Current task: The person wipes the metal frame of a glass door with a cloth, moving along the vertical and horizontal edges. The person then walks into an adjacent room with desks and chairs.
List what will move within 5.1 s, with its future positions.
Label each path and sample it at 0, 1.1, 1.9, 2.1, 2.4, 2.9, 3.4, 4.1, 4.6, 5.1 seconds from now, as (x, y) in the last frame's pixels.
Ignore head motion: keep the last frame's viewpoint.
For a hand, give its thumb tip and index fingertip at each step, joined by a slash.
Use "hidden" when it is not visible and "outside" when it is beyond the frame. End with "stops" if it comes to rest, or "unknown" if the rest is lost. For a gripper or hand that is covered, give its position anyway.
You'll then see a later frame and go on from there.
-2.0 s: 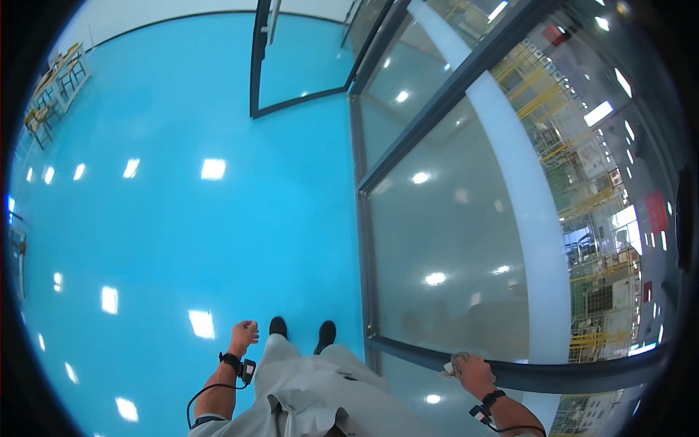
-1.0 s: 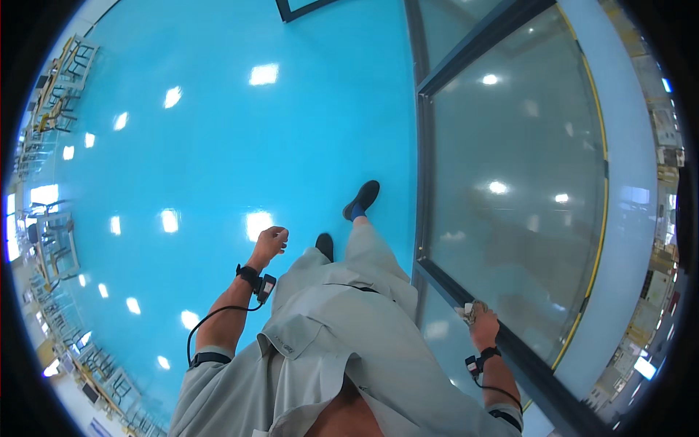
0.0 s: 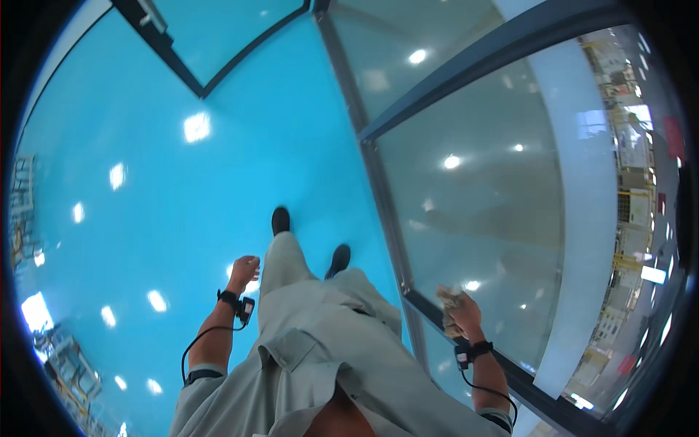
beige cleaning cloth: (450, 308) hidden (507, 55) (583, 37) hidden (589, 14) (486, 53) (573, 22) hidden (479, 41)
left hand: (257, 259)/(258, 261) (284, 139)/(284, 140) (405, 32)/(405, 34) (463, 6)/(466, 6) (544, 16)/(557, 8) (543, 11)/outside (540, 1)/outside (529, 9)/(535, 9) (501, 12)/(506, 18) (485, 18)/(490, 22)

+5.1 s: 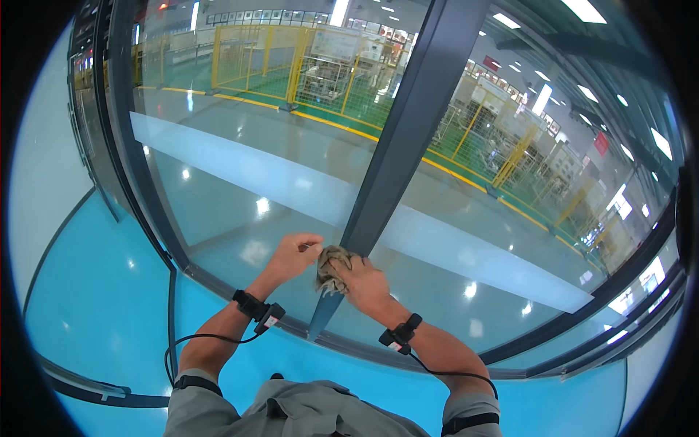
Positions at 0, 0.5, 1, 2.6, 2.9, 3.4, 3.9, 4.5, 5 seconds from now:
beige cleaning cloth: (333, 270) (382, 188) (465, 112) (339, 229) (330, 197) (381, 66) (345, 205) (337, 218) (355, 146)
left hand: (319, 248)/(322, 240) (317, 252)/(320, 240) (343, 246)/(348, 233) (353, 266)/(339, 208) (339, 195)/(335, 160) (393, 67)/(388, 37) (351, 222)/(347, 193) (343, 230)/(343, 206) (367, 143)/(360, 115)
right hand: (345, 286)/(333, 258) (389, 205)/(407, 158) (460, 113)/(474, 92) (353, 247)/(343, 218) (358, 223)/(360, 189) (384, 280)/(383, 267) (358, 288)/(355, 279) (364, 334)/(363, 329) (366, 335)/(365, 329)

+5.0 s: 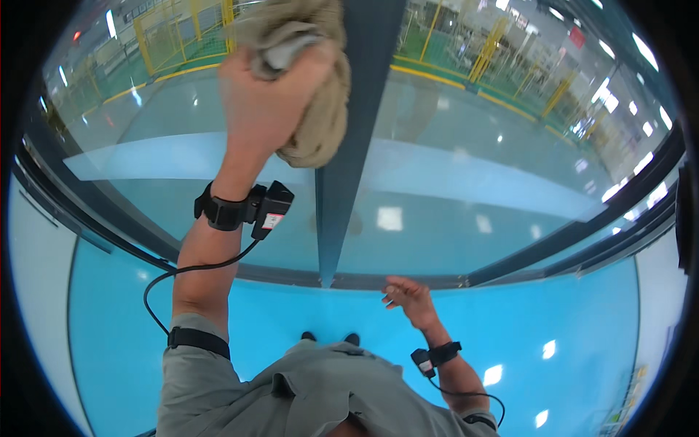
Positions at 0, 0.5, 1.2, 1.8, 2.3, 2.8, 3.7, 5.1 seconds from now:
beige cleaning cloth: (304, 71) (307, 220) (327, 280) (343, 274) (369, 270) (365, 258) (341, 246) (328, 242)
left hand: (322, 60)/(299, 25) (308, 206)/(293, 194) (320, 259)/(322, 256) (343, 281)/(336, 260) (369, 294)/(368, 250) (322, 252)/(323, 227) (315, 213)/(308, 201) (286, 236)/(280, 232)
right hand: (388, 290)/(384, 281) (392, 307)/(388, 301) (343, 302)/(343, 288) (359, 286)/(351, 277) (372, 274)/(363, 256) (372, 256)/(371, 239) (336, 257)/(349, 238) (320, 257)/(333, 242)

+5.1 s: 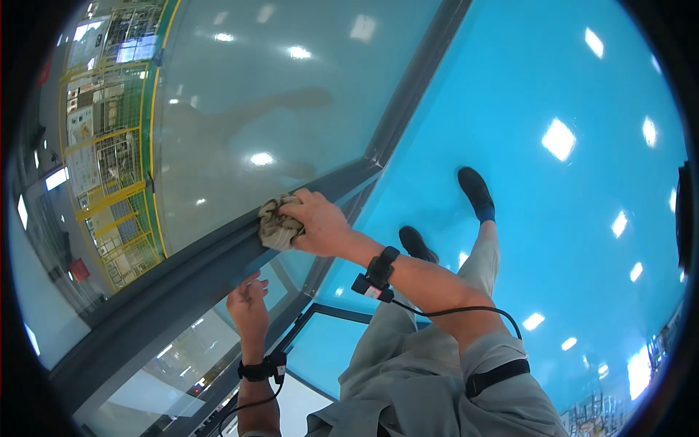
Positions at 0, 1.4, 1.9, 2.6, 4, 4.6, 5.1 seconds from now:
beige cleaning cloth: (280, 223) (270, 239) (355, 185) (308, 217) (351, 194) (322, 226) (374, 203)
left hand: (254, 280)/(254, 277) (207, 326)/(190, 316) (207, 319)/(200, 321) (209, 320)/(190, 323) (202, 323)/(185, 326) (215, 309)/(197, 306) (193, 339)/(192, 335)
right hand: (296, 241)/(283, 213) (292, 253)/(274, 232) (365, 194)/(362, 183) (324, 232)/(313, 225) (356, 217)/(347, 193) (311, 254)/(324, 225) (371, 199)/(377, 193)

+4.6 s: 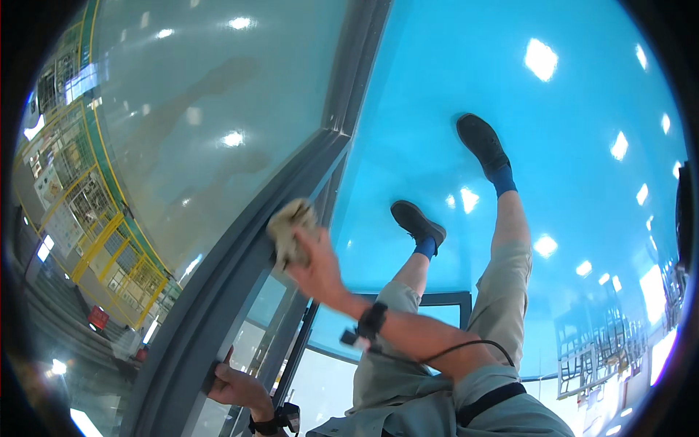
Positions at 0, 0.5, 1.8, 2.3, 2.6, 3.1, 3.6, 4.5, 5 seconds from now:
beige cleaning cloth: (292, 231) (349, 171) (200, 367) (277, 227) (275, 218) (193, 387) (253, 261) (227, 313) outside
left hand: (212, 361)/(197, 359) (207, 388)/(205, 382) (219, 379)/(216, 367) (203, 386)/(205, 371) (209, 384)/(209, 370) (216, 380)/(208, 371) (216, 366)/(212, 353) (251, 321)/(237, 314) (248, 344)/(229, 337)
right hand: (289, 266)/(293, 229) (344, 168)/(349, 159) (245, 391)/(204, 373) (302, 249)/(276, 224) (281, 238)/(265, 213) (229, 400)/(189, 391) (274, 278)/(247, 264) (249, 328)/(214, 308) outside

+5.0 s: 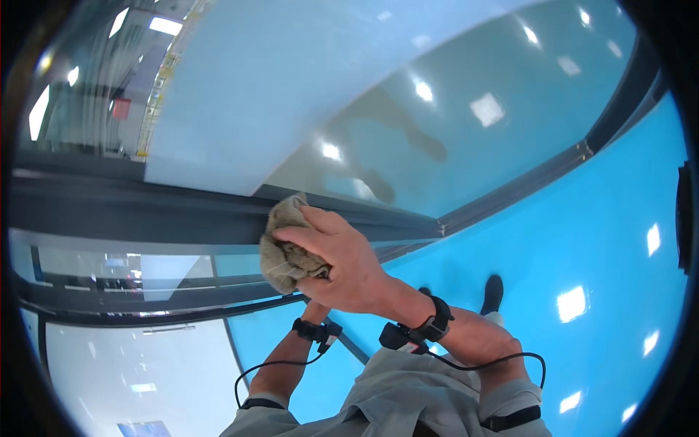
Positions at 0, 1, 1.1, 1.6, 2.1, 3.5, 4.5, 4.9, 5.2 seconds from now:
beige cleaning cloth: (291, 246) (386, 268) (390, 260) (390, 285) (350, 292) (370, 286) (310, 271) (159, 246) (149, 208)
left hand: (339, 260)/(334, 245) (435, 297)/(421, 269) (425, 291)/(417, 272) (357, 299)/(358, 277) (316, 309)/(314, 282) (342, 277)/(350, 262) (289, 296)/(309, 253) (187, 258)/(136, 234) (177, 210)/(117, 199)
right hand: (308, 276)/(279, 234) (381, 289)/(364, 250) (392, 281)/(373, 241) (422, 275)/(422, 259) (387, 302)/(378, 269) (408, 311)/(395, 294) (336, 298)/(340, 272) (363, 289)/(353, 245) (411, 302)/(398, 270)

